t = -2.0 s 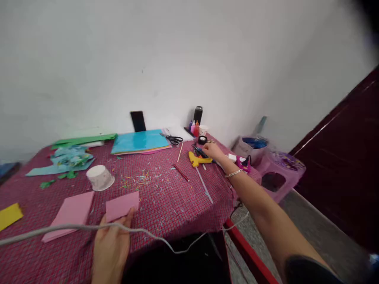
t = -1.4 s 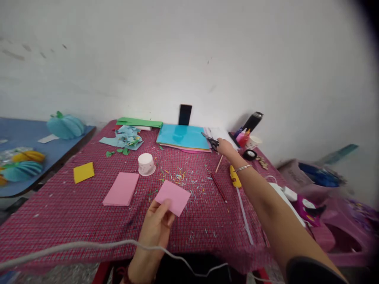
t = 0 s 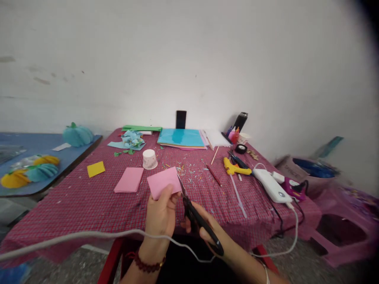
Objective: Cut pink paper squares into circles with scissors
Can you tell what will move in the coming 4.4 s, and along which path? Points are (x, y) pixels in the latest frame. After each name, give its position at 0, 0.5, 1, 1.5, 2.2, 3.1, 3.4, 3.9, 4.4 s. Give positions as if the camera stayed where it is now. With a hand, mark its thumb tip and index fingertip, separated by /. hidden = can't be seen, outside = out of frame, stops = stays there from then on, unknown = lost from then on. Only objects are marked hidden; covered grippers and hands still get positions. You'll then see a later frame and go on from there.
black-handled scissors: (194, 215) (183, 208) (181, 214) (185, 215) stops
pink paper piece: (164, 182) (157, 181) (155, 184) (160, 183) (162, 184) (162, 186) stops
left hand: (173, 184)/(168, 182) (168, 183)/(158, 179) (170, 187)/(160, 185) (172, 186)/(162, 183) (175, 186)/(166, 185) (173, 191)/(172, 199) (173, 189)/(173, 203) (174, 189)/(173, 199) (173, 189)/(173, 199)
right hand: (204, 236)/(185, 203) (193, 225)/(174, 204) (190, 231)/(172, 209) (192, 231)/(177, 207) (191, 229)/(178, 207) (190, 234)/(178, 208) (193, 234)/(177, 214) (192, 231)/(176, 216) (190, 232)/(177, 214)

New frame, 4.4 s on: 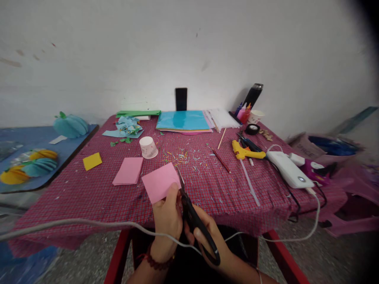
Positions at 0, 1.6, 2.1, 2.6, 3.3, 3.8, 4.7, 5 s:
pink paper piece: (161, 182) hidden (162, 181) (169, 185) (169, 182) (168, 184) (171, 184) (173, 182)
right hand: (196, 232)/(181, 209) (195, 234)/(180, 209) (195, 235)/(182, 210) (204, 236)/(186, 205) (205, 233)/(187, 213) (202, 236)/(186, 211) (204, 234)/(186, 215) (206, 234)/(188, 216)

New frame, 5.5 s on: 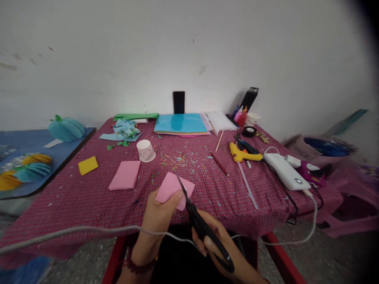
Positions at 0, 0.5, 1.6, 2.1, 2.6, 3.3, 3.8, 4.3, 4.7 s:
pink paper piece: (174, 190) (175, 190) (175, 194) (176, 194) (175, 194) (174, 195) (174, 195) (174, 196) (177, 201)

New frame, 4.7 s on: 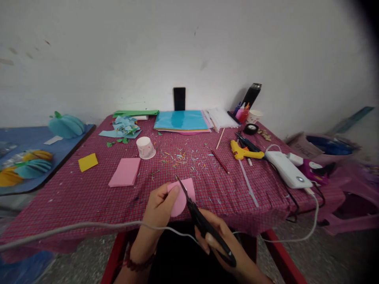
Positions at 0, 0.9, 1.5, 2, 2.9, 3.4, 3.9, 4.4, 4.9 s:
pink paper piece: (177, 198) (177, 199) (178, 204) (176, 206) (174, 208) (174, 210) (172, 209) (169, 209) (156, 213)
pink paper offcut with curved edge: hidden hidden hidden hidden (190, 198) (191, 202) (191, 203) (186, 194) (178, 199)
left hand: (181, 187)/(183, 194) (182, 186)/(185, 191) (186, 191)/(186, 200) (187, 194)/(192, 196) (184, 191)/(191, 200) (185, 195)/(185, 210) (183, 197)/(178, 212) (180, 194)/(171, 209) (162, 196)/(167, 200)
right hand: (207, 237)/(188, 210) (206, 234)/(189, 211) (206, 236)/(189, 210) (208, 236)/(190, 213) (206, 238)/(190, 214) (206, 237)/(189, 216) (203, 238)/(190, 214) (200, 236)/(189, 211) (208, 226)/(190, 200)

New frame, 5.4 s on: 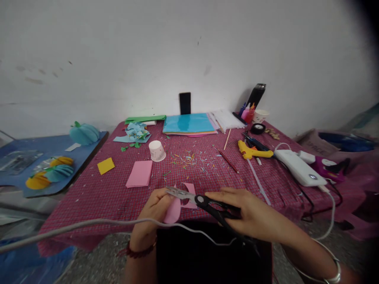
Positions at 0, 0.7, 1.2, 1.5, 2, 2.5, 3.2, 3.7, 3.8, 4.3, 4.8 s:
black-handled scissors: (213, 209) (203, 167) (206, 171) stops
pink paper piece: (172, 209) (157, 193) (185, 181) (189, 181) (192, 155) (185, 144) (196, 155) (189, 151) stops
left hand: (175, 193)/(180, 198) (153, 177)/(175, 181) (180, 161)/(199, 178) (183, 160)/(197, 180) (194, 165)/(188, 148) (184, 147)/(178, 147) (198, 162)/(196, 167) (191, 155)/(192, 159) (184, 148)/(191, 155) (168, 142)/(183, 153) (190, 154)/(189, 153)
right hand: (221, 217)/(201, 194) (210, 172)/(204, 166) (199, 174)/(191, 170) (198, 178)/(197, 180) (199, 159)/(199, 156) (197, 147)/(199, 148) (197, 152)/(197, 154) (195, 152)/(196, 153) (194, 154)/(196, 155) stops

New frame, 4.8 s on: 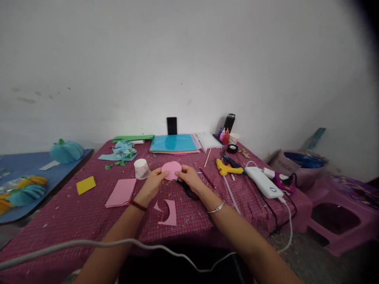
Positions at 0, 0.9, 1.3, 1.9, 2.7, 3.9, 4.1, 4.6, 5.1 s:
left hand: (171, 171)/(171, 170) (166, 167)/(168, 173) (173, 172)/(172, 173) (170, 171)/(167, 175) (168, 170)/(167, 173) (159, 163)/(162, 170) (172, 174)/(168, 178) (166, 168)/(162, 173) (162, 164)/(163, 171)

